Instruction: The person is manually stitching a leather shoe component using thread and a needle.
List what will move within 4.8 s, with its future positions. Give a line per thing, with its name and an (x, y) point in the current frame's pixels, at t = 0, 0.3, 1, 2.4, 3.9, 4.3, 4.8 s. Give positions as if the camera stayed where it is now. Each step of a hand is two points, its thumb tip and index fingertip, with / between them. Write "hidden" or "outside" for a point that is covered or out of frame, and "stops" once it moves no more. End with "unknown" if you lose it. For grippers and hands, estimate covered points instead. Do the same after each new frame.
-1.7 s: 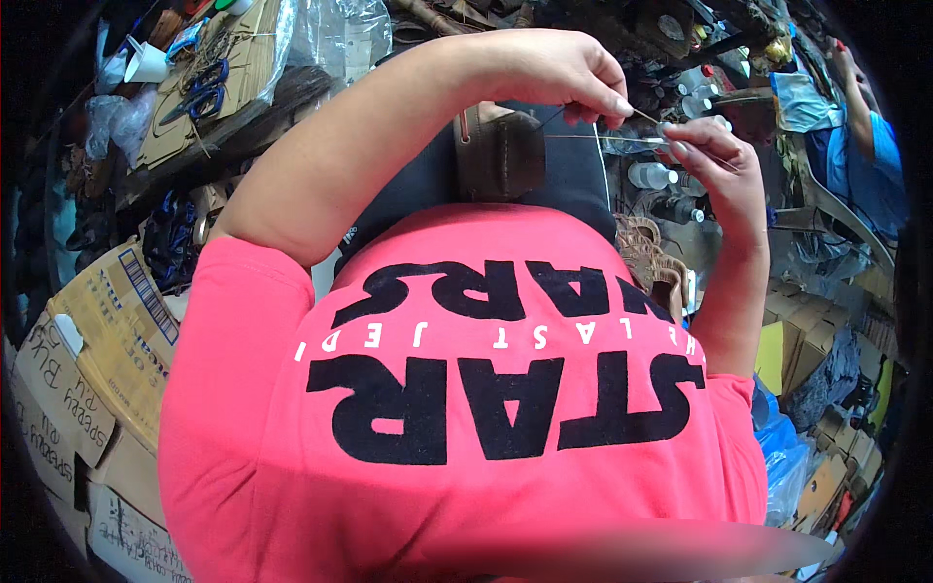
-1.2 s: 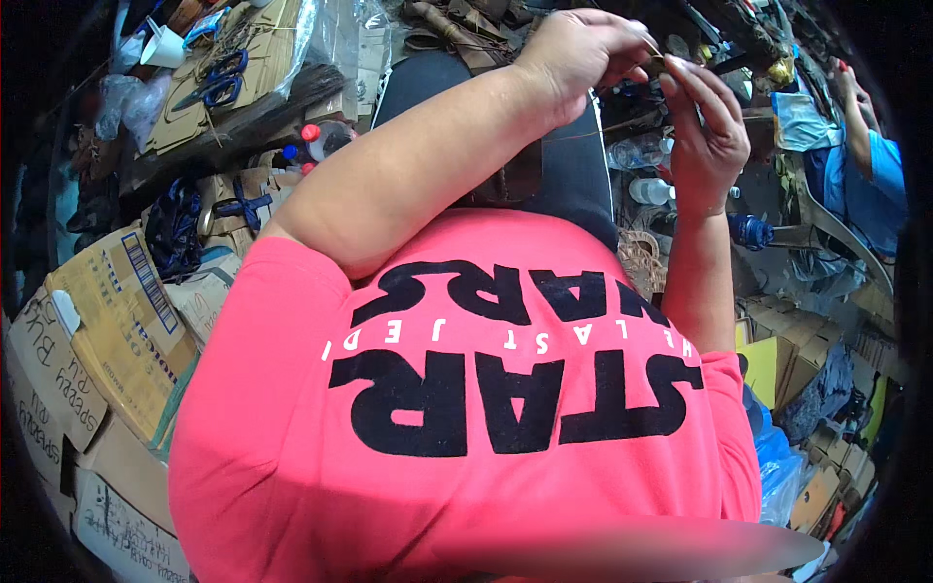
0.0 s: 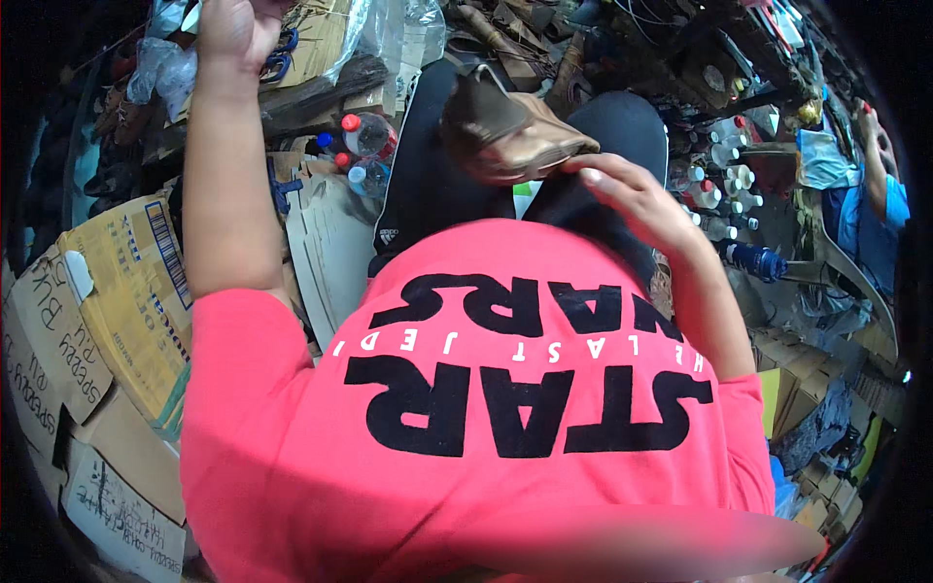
brown leather shoe upper: (507, 134) (510, 178) (543, 163) (512, 158) (551, 142) stops
blue-handled scissors: (277, 55) (277, 55) (277, 55) (277, 55) (277, 55) (277, 55) (253, 57)
needle with short brown thread: (611, 70) (615, 36) (667, 118) (401, 44) (621, 143) (633, 147) (628, 135)
right hand: (587, 175)/(569, 163) (628, 59)/(599, 24) (698, 137)/(689, 132) (572, 170)/(564, 172) (737, 52)/(725, 44) (636, 113)/(632, 115) (615, 92)/(615, 93)

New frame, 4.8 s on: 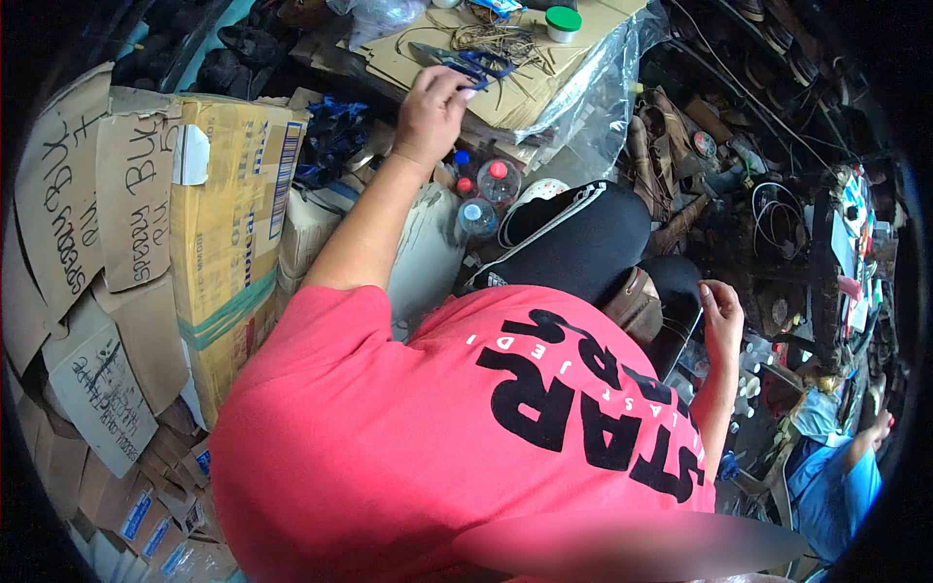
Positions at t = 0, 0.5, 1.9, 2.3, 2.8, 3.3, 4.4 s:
brown leather shoe upper: (637, 306) (637, 306) (637, 306) (637, 306) (637, 306) (637, 306) (661, 308)
blue-handled scissors: (468, 64) (644, 133) (666, 364) (665, 358) (678, 355) (704, 342) (757, 436)
needle with short brown thread: (690, 324) hidden (750, 318) (750, 327) (774, 260) (490, 57) hidden
left hand: (468, 91)/(467, 80) (603, 170)/(623, 159) (748, 315)/(735, 316) (749, 323)/(738, 326) (769, 253)/(755, 262) (496, 47)/(491, 37) (668, 313)/(688, 282)
right hand: (703, 287)/(702, 286) (735, 255)/(709, 235) (647, 403)/(671, 372) (646, 382)/(665, 363) (659, 380)/(677, 376) (685, 358)/(692, 353) (751, 435)/(758, 418)

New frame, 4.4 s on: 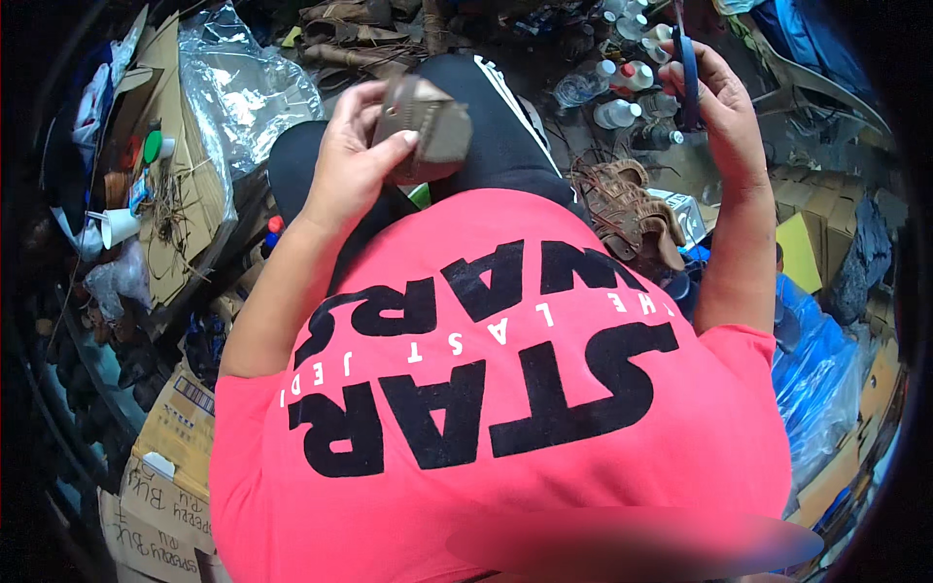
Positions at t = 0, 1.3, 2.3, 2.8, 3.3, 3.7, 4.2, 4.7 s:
brown leather shoe upper: (424, 130) (425, 172) (705, 210) (656, 295) (612, 296) (606, 262) (606, 262) hidden
blue-handled scissors: (684, 61) (173, 251) stops
left hand: (415, 133)/(399, 89) (450, 177)/(462, 121) (460, 169)/(496, 144) (452, 168)/(479, 150) (370, 139)/(374, 122) (253, 119)/(243, 100) (225, 95)/(215, 77) (235, 64)/(225, 49)
right hand: (679, 68)/(664, 46) (193, 235)/(187, 215) (764, 177)/(766, 147) (717, 266)/(727, 227) (657, 318)/(680, 279) (677, 321)/(709, 292) (670, 253)/(670, 212) (675, 178)/(671, 169)

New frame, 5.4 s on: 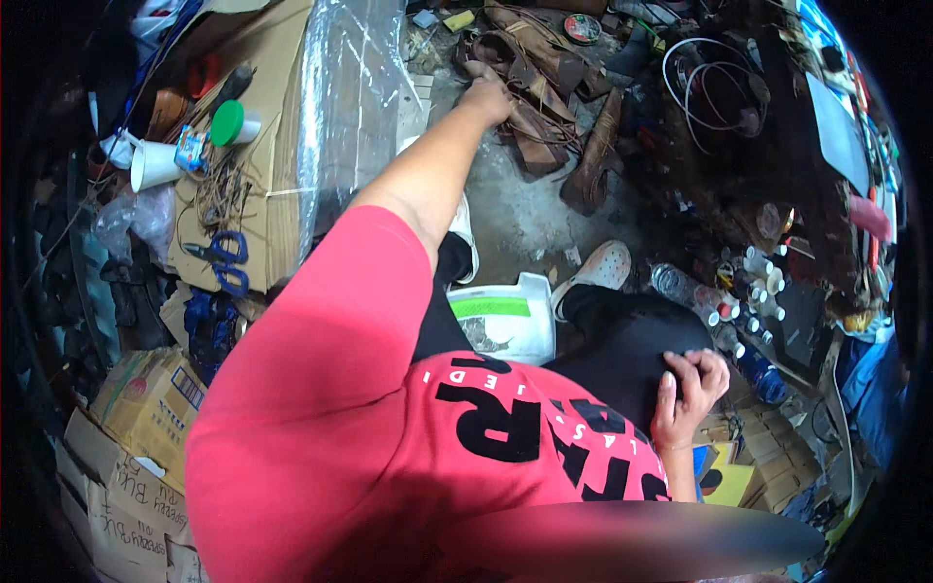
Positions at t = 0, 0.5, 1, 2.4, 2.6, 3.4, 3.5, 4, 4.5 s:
brown leather shoe upper with lace: (522, 122) (521, 125) (554, 214) (605, 430) (598, 480) (537, 285) (557, 302) (536, 420) (595, 292)
needle with long tan thread: hidden hidden hidden (619, 417) (647, 366) (825, 237) (775, 282) (715, 420) (688, 401)
left hand: (511, 106)/(503, 92) (532, 87)/(531, 88) (538, 197)/(538, 201) (486, 384)/(534, 410) (493, 371)/(544, 412) (447, 242)/(484, 194) (465, 278)/(498, 215) (527, 405)/(547, 360) (604, 448)/(604, 430)
right hand: (665, 378)/(673, 361) (667, 385)/(676, 372) (673, 360)/(674, 349) (716, 413)/(829, 375) (699, 415)/(758, 308) (825, 539)/(825, 529) (823, 525)/(818, 525) (727, 494)/(726, 493) (602, 282)/(649, 256)

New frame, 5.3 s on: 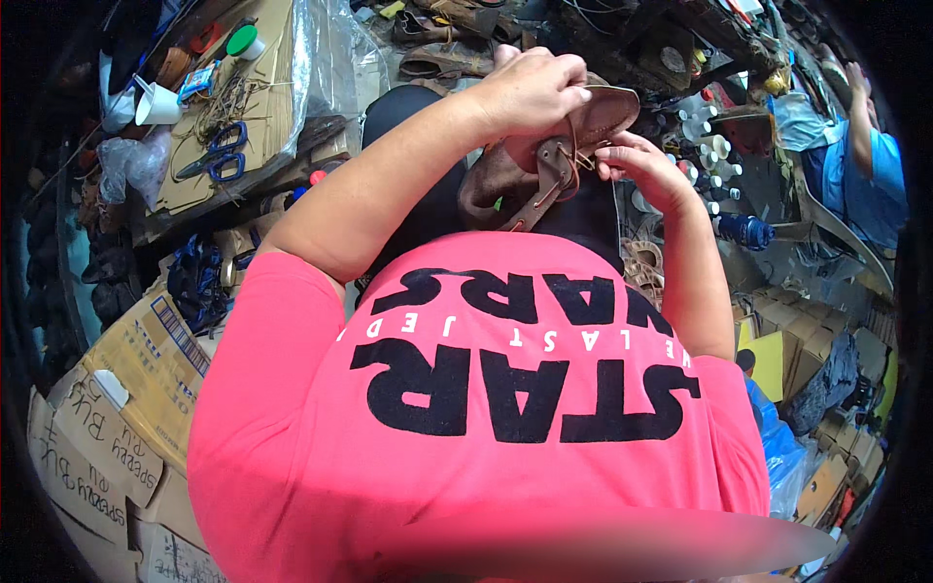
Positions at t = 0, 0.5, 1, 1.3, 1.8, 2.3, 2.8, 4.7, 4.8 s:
brown leather shoe upper with lace: (551, 157) (565, 128) (547, 147) (532, 162) (528, 166) (516, 172) (525, 158) (504, 179) (504, 179)
needle with long tan thread: (580, 160) hidden hidden hidden hidden hidden hidden (686, 101) (721, 136)
left hand: (582, 97)/(566, 88) (553, 206)/(572, 117) (542, 215)/(530, 158) (517, 151)/(494, 139) (317, 45)/(314, 24) (498, 142)/(506, 128) (499, 118)/(501, 97) outside outside
right hand: (596, 150)/(589, 148) (580, 130)/(570, 128) (561, 152)/(567, 153) (553, 151)/(561, 150) (572, 153)/(573, 152) (560, 160)/(564, 157) (549, 139)/(550, 126) (729, 167)/(689, 163) (770, 202)/(732, 200)

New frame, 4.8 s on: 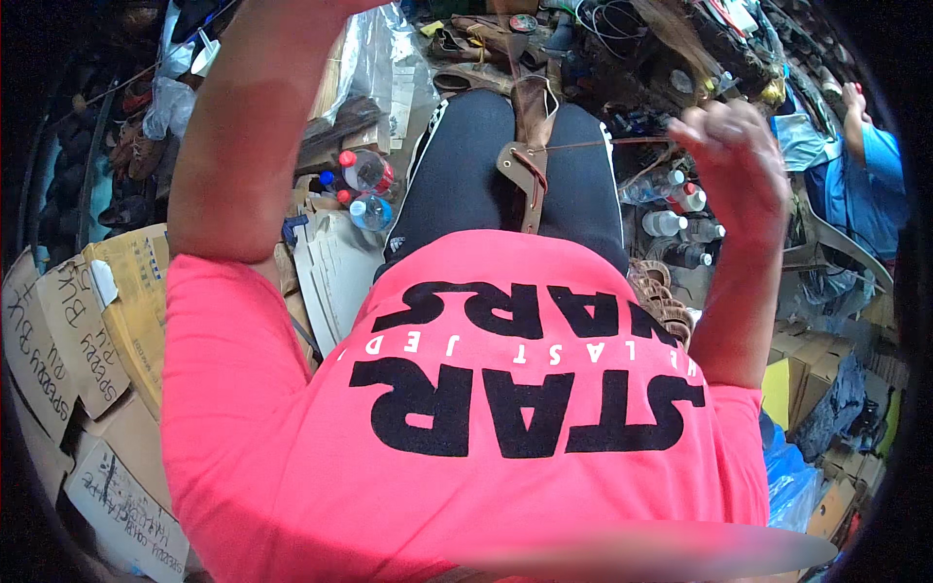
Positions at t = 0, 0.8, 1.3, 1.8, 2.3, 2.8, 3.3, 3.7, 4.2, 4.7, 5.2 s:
needle with long tan thread: (685, 51) (582, 186) (620, 175) (600, 188) (586, 170) (556, 155) (577, 149) (574, 155) (566, 160) (560, 156) (564, 153)
left hand: outside (433, 133)/(436, 116) (574, 173)/(572, 174) (342, 143)/(337, 151) (508, 223)/(506, 216) (497, 87)/(503, 78) (536, 148)/(531, 122) (568, 154)/(550, 150) (558, 149)/(563, 146) (543, 145)/(569, 151) (554, 140)/(576, 149)
right hand: (751, 128)/(719, 133) (688, 230)/(688, 220) (654, 196)/(650, 195) (676, 234)/(670, 239) (585, 212)/(603, 206) (584, 170)/(572, 156) (594, 159)/(588, 148) (593, 166)/(585, 154) (586, 169)/(577, 158) (582, 165)/(573, 154) (584, 159)/(572, 151)

